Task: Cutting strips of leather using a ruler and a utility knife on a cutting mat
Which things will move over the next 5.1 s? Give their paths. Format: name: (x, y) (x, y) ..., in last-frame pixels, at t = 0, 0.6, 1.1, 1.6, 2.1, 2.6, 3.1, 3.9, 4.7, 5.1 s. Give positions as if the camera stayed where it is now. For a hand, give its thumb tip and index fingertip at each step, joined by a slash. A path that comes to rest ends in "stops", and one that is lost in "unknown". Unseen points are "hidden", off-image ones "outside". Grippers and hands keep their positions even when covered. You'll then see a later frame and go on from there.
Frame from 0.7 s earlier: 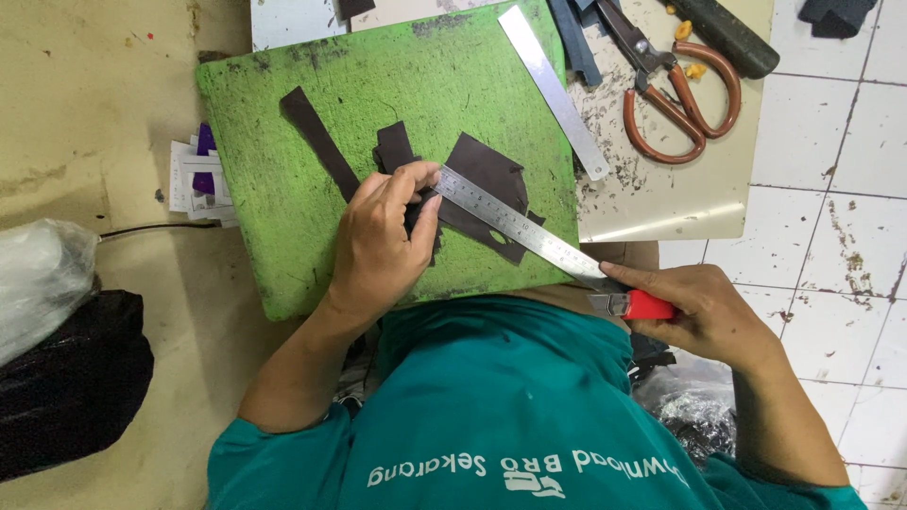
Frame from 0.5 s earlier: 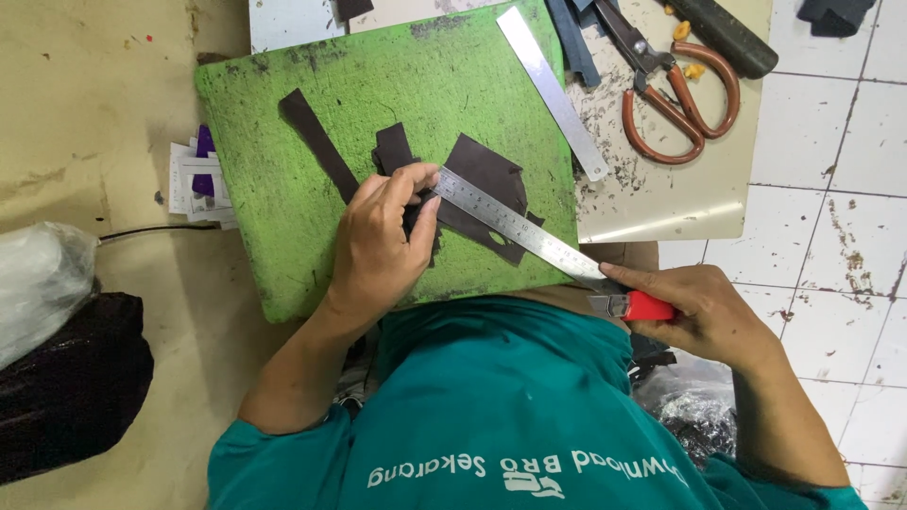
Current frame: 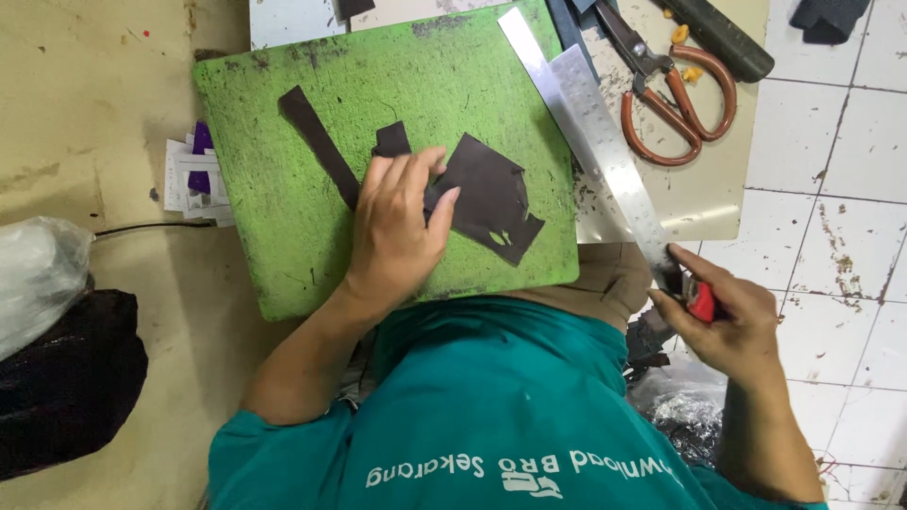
long steel ruler: (625, 184) (608, 201) (517, 227) (510, 225) (510, 222) (508, 220) (512, 231) stops
red utility knife: (697, 297) (658, 314) (550, 318) (544, 312) (548, 309) (548, 310) (596, 293) (513, 162) (547, 264) (540, 314)
dark brown leather piece with holes: (486, 195) (503, 188) (496, 176) stops
left hand: (458, 190)/(446, 154) (480, 149)/(512, 112) (473, 178)/(477, 134) (509, 224)/(485, 154) (507, 251)/(477, 156) (503, 247)/(478, 151) (512, 229)/(486, 161) (507, 235)/(485, 161) (509, 234)/(484, 158) (520, 151)/(506, 143)
right hand: (654, 295)/(677, 250) (618, 312)/(644, 271) (524, 317)/(537, 271) (519, 310)/(531, 265) (521, 309)/(531, 261) (521, 312)/(534, 260) (586, 311)/(598, 240) (522, 224)/(520, 146) (580, 334)/(561, 260) (527, 338)/(544, 297)

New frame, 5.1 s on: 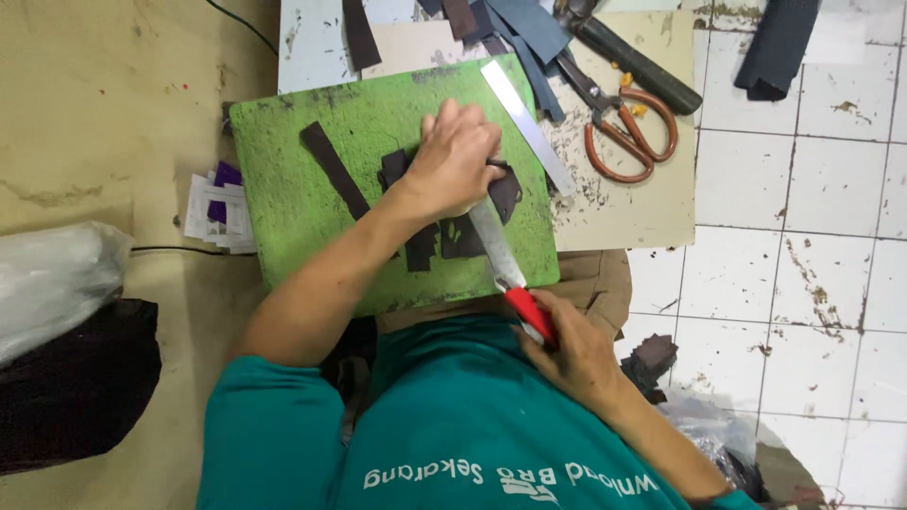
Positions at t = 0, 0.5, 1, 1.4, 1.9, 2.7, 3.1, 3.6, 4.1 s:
long steel ruler: (495, 241) (497, 250) (516, 280) (598, 243) (540, 226) (500, 224) (501, 223) (500, 223) (506, 239)
red utility knife: (527, 312) (534, 317) (595, 357) (666, 332) (580, 322) (533, 316) (531, 315) (528, 314) (571, 273)
dark brown leather piece with holes: (462, 231) (462, 231) (462, 231) (481, 174) (505, 197) stops
tapered brown leather offcut: (506, 191) (511, 123) (488, 76) (473, 91) stops
left hand: (503, 172)/(491, 166) (505, 123)/(497, 116) (473, 77)/(454, 68) (477, 196)/(446, 163) (475, 235)/(468, 184) (464, 202)/(463, 135) (466, 203)/(458, 134) (441, 197)/(480, 164) (515, 240)/(488, 163)
right hand: (517, 336)/(530, 295) (529, 343)/(537, 293) (583, 384)/(574, 328) (625, 358)/(640, 300) (553, 344)/(574, 294) (514, 331)/(533, 284) (513, 332)/(531, 284) (513, 332)/(531, 284) (557, 292)/(573, 246)

